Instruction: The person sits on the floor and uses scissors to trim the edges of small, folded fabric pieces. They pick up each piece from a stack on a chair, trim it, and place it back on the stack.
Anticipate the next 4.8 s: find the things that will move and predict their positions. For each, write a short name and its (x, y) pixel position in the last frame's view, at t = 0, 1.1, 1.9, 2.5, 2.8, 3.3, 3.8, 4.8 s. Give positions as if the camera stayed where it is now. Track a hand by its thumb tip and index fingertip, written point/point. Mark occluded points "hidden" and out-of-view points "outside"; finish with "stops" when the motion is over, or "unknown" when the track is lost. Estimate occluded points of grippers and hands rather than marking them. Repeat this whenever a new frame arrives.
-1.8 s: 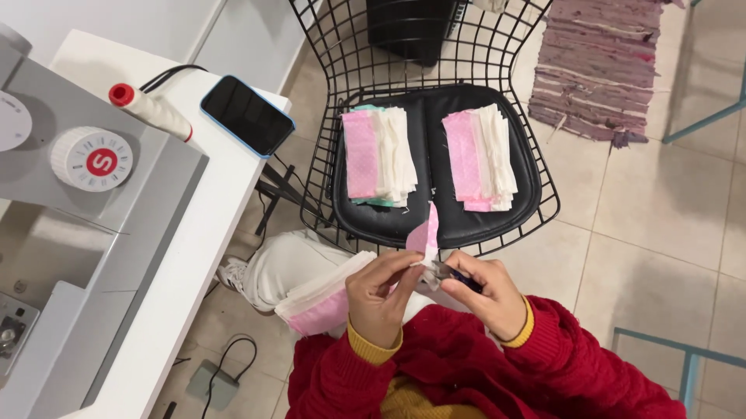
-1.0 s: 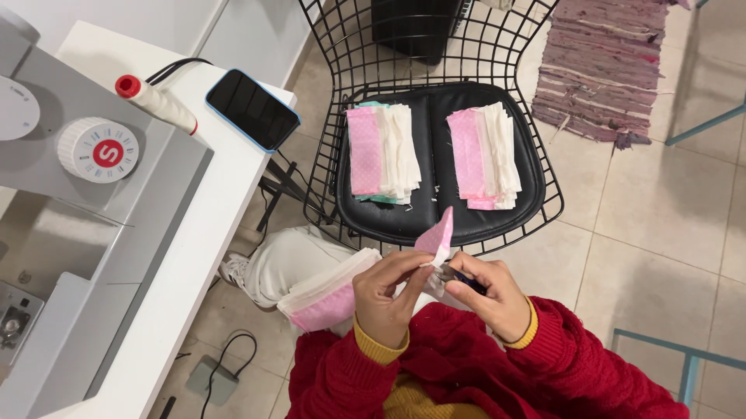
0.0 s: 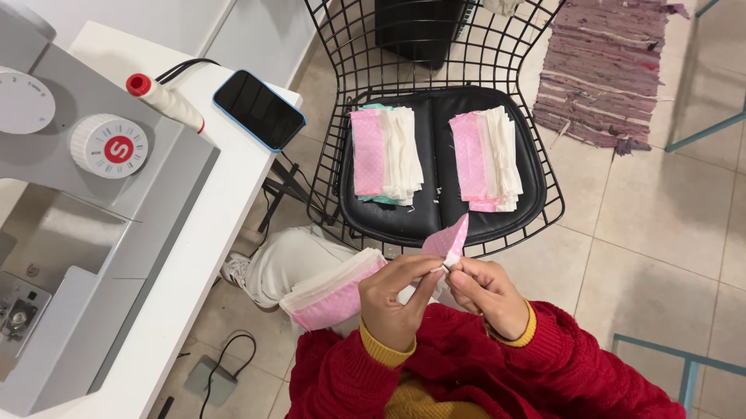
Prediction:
small dark thread snips: (457, 276) (406, 272) (506, 172) (517, 261) (488, 271) (459, 266) (445, 283) (449, 284)
pink and white fabric piece: (449, 253) (333, 301) (308, 312) stops
pink and white fabric piece: (478, 157) (478, 157) (469, 151) (424, 262) (391, 285) (405, 291) (399, 285) (412, 296)
left hand: (438, 271)/(438, 260) (319, 316)/(312, 312) (297, 285)/(289, 275) (370, 225)/(402, 213) (417, 275)/(398, 243) (408, 273)/(412, 270) (403, 272)/(409, 271) (412, 285)/(410, 273)
right hand: (458, 275)/(442, 282) (392, 279)/(394, 268) (498, 175)/(510, 172) (502, 266)/(510, 264) (460, 298)/(451, 265) (431, 268)/(437, 267) (431, 292)/(432, 285) (432, 285)/(443, 297)

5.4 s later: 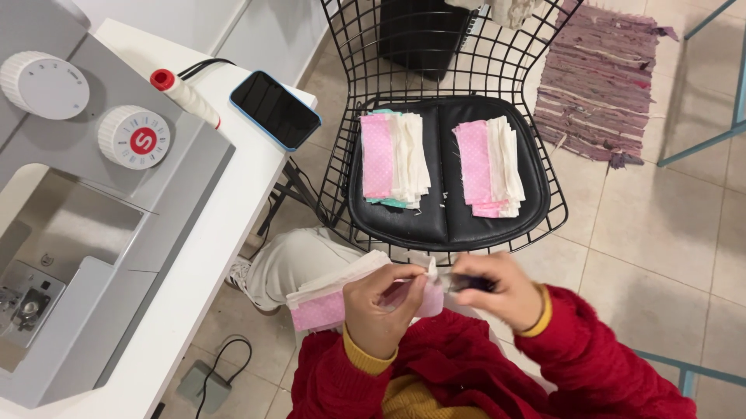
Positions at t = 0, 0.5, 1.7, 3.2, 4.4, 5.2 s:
small dark thread snips: (464, 283) (488, 237) (490, 240) (463, 271) (484, 278) (480, 203)
pink and white fabric piece: (428, 287) (410, 272) (440, 258) (450, 238) (431, 287) (326, 302)
left hand: (421, 276)/(420, 271) (349, 286)/(353, 280) (421, 265)/(423, 256) (431, 261)/(432, 253) (452, 301)/(432, 267) (275, 321)/(265, 312)
right hand: (452, 292)/(455, 286) (463, 265)/(463, 252) (476, 248)/(479, 227) (451, 273)/(455, 276) (462, 287)/(459, 268) (483, 203)/(476, 190)

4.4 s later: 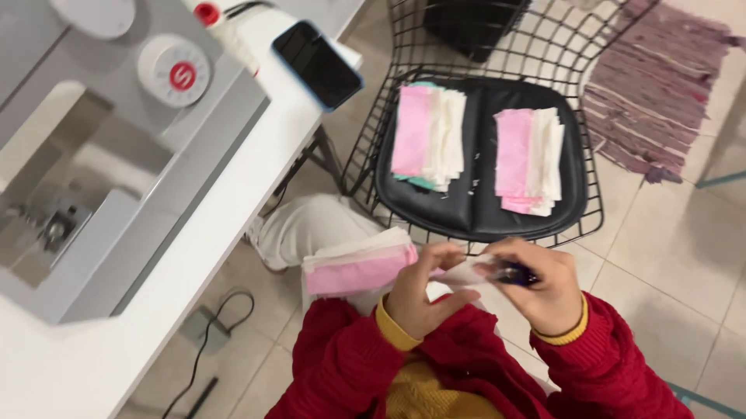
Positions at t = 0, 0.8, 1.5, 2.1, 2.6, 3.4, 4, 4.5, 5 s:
small dark thread snips: (511, 274) (511, 197) (543, 158) (519, 267) (504, 245) (480, 271) stops
pink and white fabric piece: (462, 275) (343, 276) stops
pink and white fabric piece: (521, 154) (521, 154) (515, 151) (450, 225) (455, 254) (449, 267) stops
left hand: (475, 292)/(459, 254) (290, 284)/(281, 274) (437, 267)/(445, 248) (450, 218)/(455, 207) (445, 249)/(451, 231) (448, 254)/(452, 246) (446, 256)/(452, 245) (450, 258)/(455, 247) (452, 259)/(457, 248)
right hand: (486, 280)/(486, 260) (514, 197)/(509, 182) (538, 165)/(542, 152) (488, 267)/(489, 244) (478, 242)/(480, 245) (463, 278)/(466, 271) (466, 280)/(469, 275) stops

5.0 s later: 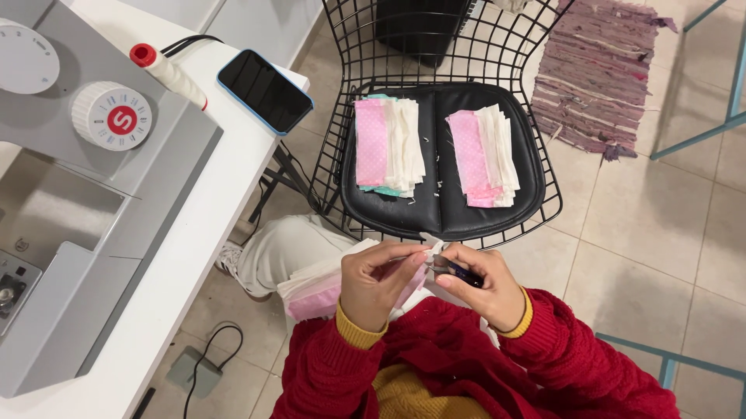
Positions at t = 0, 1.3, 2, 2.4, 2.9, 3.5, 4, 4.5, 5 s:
small dark thread snips: (455, 270) (460, 269) (457, 269) (496, 240) (494, 221) (493, 214) (458, 256) (463, 254) (485, 243)
pink and white fabric piece: (422, 270) (436, 258) (437, 259) (424, 276) (398, 254) (439, 242) (446, 222) (457, 221) (456, 220)
left hand: (421, 259)/(425, 247) (431, 266)/(429, 256) (432, 269)/(433, 257) (420, 262)/(423, 260) (334, 269)/(335, 257) (430, 253)/(430, 244) (428, 250)/(430, 241) (436, 249)/(437, 241) (441, 250)/(440, 240)
right hand: (442, 279)/(441, 275) (448, 269)/(439, 277) (451, 276)/(441, 283) (462, 277)/(462, 238) (464, 245)/(465, 233) (465, 236)/(466, 216) (441, 263)/(449, 256) (448, 255)/(453, 255) (468, 247)/(472, 251)

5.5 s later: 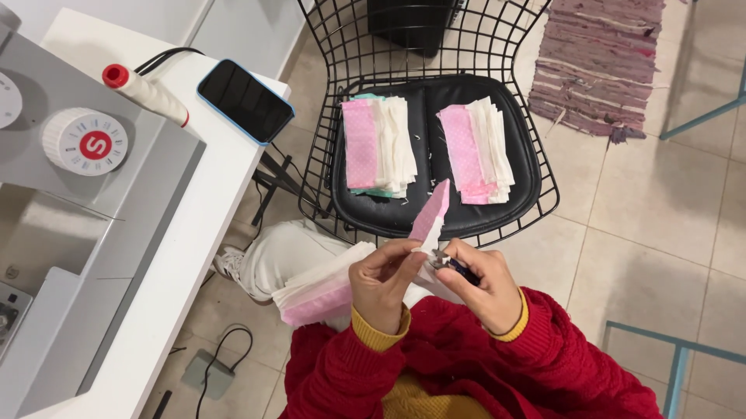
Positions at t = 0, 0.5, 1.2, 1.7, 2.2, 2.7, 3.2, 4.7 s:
small dark thread snips: (455, 267) (456, 270) (476, 271) (473, 256) (398, 265) (518, 164) (506, 156) (468, 253)
pink and white fabric piece: (430, 236) (438, 242) (428, 248) (381, 295) (320, 302) (306, 319) stops
pink and white fabric piece: (467, 150) (467, 150) (467, 150) (467, 150) (467, 150) (467, 150) (459, 135) (423, 296)
left hand: (420, 259)/(419, 247) (428, 263)/(429, 252) (419, 255)/(419, 247) (429, 265)/(422, 252) (306, 312)/(303, 303) (267, 294)/(256, 287) (289, 282)/(282, 275) (418, 268)/(420, 259)
right hand: (440, 272)/(447, 275) (440, 274)/(444, 276) (457, 279)/(466, 275) (447, 263)/(442, 242) (379, 269)/(384, 259) (505, 157)/(510, 155) (493, 157)/(501, 157) (440, 263)/(442, 260)

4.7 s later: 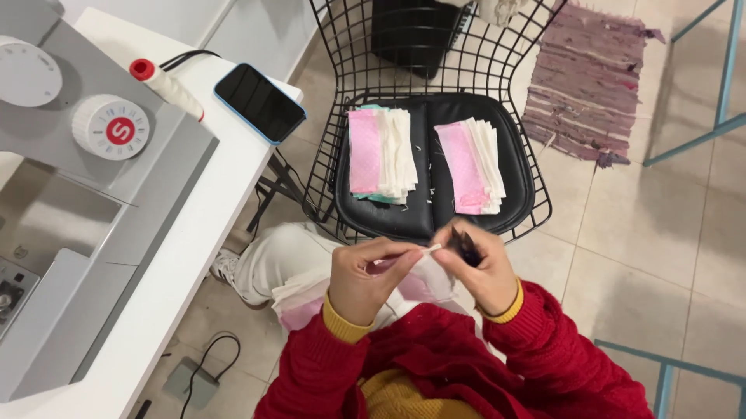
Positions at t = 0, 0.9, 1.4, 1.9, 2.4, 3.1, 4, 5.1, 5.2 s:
small dark thread snips: (464, 246) (449, 266) (450, 268) (441, 267) (443, 268) (475, 247) (492, 243) (462, 260) (463, 260)
pink and white fabric piece: (424, 272) (419, 258) (424, 259) (419, 263) (427, 259) (424, 270) (465, 245) (459, 220) (464, 219)
left hand: (417, 256)/(418, 248) (418, 255)/(418, 244) (418, 260)/(416, 249) (421, 264)/(422, 250) (428, 266)/(427, 253) (413, 263)/(415, 256) (449, 268)/(443, 251) (443, 257)/(443, 247) (446, 258)/(445, 247)
right hand: (437, 254)/(438, 252) (435, 274)/(435, 260) (443, 268)/(436, 277) (445, 263)/(432, 280) (451, 266)/(436, 281) (447, 283)/(439, 233) (464, 257)/(466, 231) (449, 262)/(457, 262) (450, 262)/(460, 260)

